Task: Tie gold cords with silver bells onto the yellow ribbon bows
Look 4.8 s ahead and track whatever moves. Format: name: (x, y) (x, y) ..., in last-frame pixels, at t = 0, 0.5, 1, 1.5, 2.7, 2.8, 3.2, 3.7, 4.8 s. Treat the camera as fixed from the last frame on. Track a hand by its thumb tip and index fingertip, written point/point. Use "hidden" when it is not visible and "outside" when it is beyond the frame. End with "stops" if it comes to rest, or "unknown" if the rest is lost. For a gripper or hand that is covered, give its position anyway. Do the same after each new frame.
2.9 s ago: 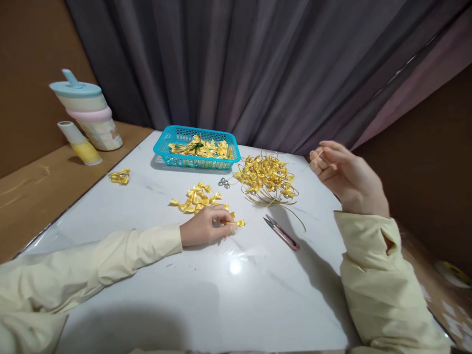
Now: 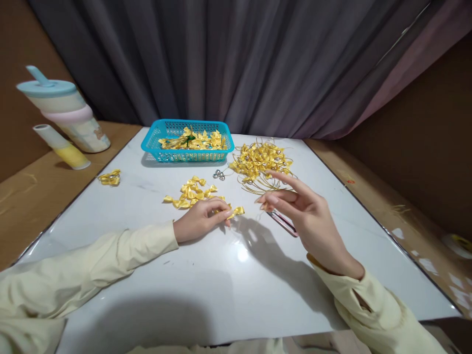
thin gold cord: (251, 216) (238, 228) (236, 227) (237, 224) (238, 225) (238, 225) (238, 220) (237, 218) (239, 225)
right hand: (270, 195)/(268, 173) (237, 224)/(236, 232) (239, 227)/(238, 237) (237, 225)/(236, 234) (238, 219)/(233, 229) (240, 219)/(233, 225) (243, 219)/(234, 224) (244, 222)/(235, 223) (244, 217)/(234, 222)

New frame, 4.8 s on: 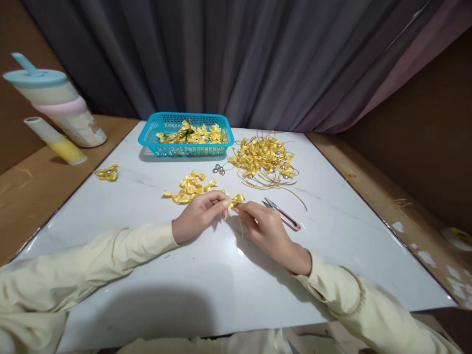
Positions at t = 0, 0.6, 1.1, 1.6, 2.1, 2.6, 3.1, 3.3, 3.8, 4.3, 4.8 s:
right hand: (245, 212)/(235, 217) (245, 214)/(235, 220) (247, 217)/(236, 220) (249, 219)/(236, 224) (246, 220)/(239, 229) (243, 216)/(234, 223) (241, 214)/(234, 221) (241, 215)/(234, 223) (247, 218)/(237, 224) (249, 222)/(240, 225) (247, 223)/(237, 224)

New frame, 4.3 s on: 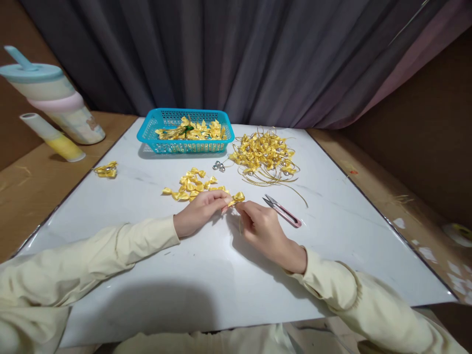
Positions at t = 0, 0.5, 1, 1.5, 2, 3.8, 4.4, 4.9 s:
yellow ribbon bow with silver bell: (236, 199) (236, 200) (234, 197) (235, 203) (235, 203) (233, 203) (241, 217) (242, 221)
thin gold cord: (240, 219) (235, 210) (230, 206) (232, 211) (231, 211) (306, 179) (305, 127) (264, 210)
left hand: (232, 202)/(225, 210) (234, 202)/(225, 212) (231, 197)/(225, 209) (231, 202)/(227, 214) (229, 199)/(228, 211) (230, 208)/(228, 216) (236, 218)/(231, 228) (241, 220)/(235, 230)
right hand: (249, 219)/(240, 221) (248, 219)/(237, 220) (237, 208)/(234, 218) (237, 216)/(239, 228) (236, 214)/(238, 228) unknown

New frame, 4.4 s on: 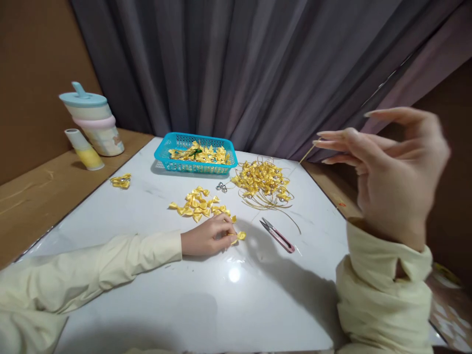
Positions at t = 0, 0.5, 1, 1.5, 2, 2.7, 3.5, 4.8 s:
thin gold cord: (296, 165) (262, 230) (240, 249) (241, 247) (239, 247) (227, 250) (234, 257) (231, 253)

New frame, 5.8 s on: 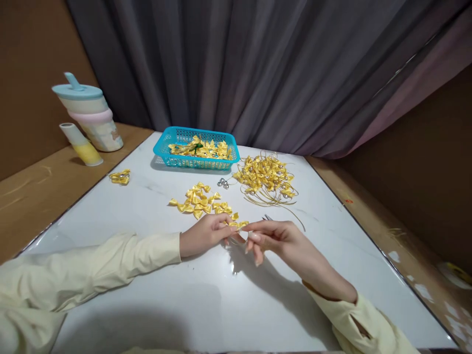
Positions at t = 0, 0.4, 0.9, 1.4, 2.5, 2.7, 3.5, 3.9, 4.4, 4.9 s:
yellow ribbon bow with silver bell: (238, 225) (240, 222) (242, 223) (243, 224) (238, 220) (238, 220) (240, 228) (239, 224) (242, 237) (237, 218)
thin gold cord: (239, 239) (244, 245) (245, 250) (245, 250) (253, 247) (253, 246) (244, 237) (245, 235) (242, 245) (240, 234)
left hand: (243, 229)/(234, 233) (243, 226)/(236, 228) (245, 228)/(238, 233) (245, 229)/(238, 234) (239, 227)/(236, 229) (239, 228)/(236, 230) (238, 235)/(237, 239) (238, 230)/(235, 236) (238, 243)/(236, 250) (236, 225)/(234, 229)
right hand: (249, 231)/(247, 242) (238, 232)/(238, 247) (239, 234)/(238, 252) (240, 235)/(239, 253) (244, 236)/(253, 241) (246, 235)/(258, 251) (245, 217)/(258, 227) (255, 239)/(262, 252) (237, 220)/(250, 232) (256, 243)/(246, 245)

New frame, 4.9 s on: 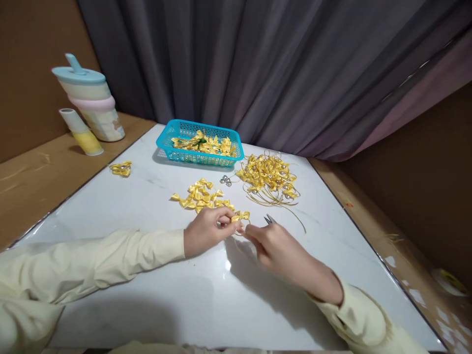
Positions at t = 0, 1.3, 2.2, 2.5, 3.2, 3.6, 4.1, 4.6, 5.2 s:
yellow ribbon bow with silver bell: (240, 216) (245, 219) (242, 218) (242, 221) (245, 231) (244, 231) (242, 225) (245, 230) (244, 250)
thin gold cord: (243, 232) (250, 229) (242, 229) (241, 230) (253, 247) (252, 245) (242, 239) (250, 214) (284, 205)
left hand: (239, 223)/(237, 227) (247, 220)/(244, 226) (244, 221)/(241, 227) (244, 224)/(240, 230) (245, 233)/(240, 238) (245, 234)/(240, 239) (243, 224)/(242, 229) (246, 233)/(244, 237) (246, 255)/(242, 255)
right hand: (258, 242)/(248, 244) (240, 241)/(234, 239) (241, 230)/(246, 238) (242, 228)/(249, 240) (241, 224)/(243, 209) (245, 220)/(249, 204) (241, 215)/(248, 196) (257, 198)/(271, 186) (319, 161)/(343, 155)

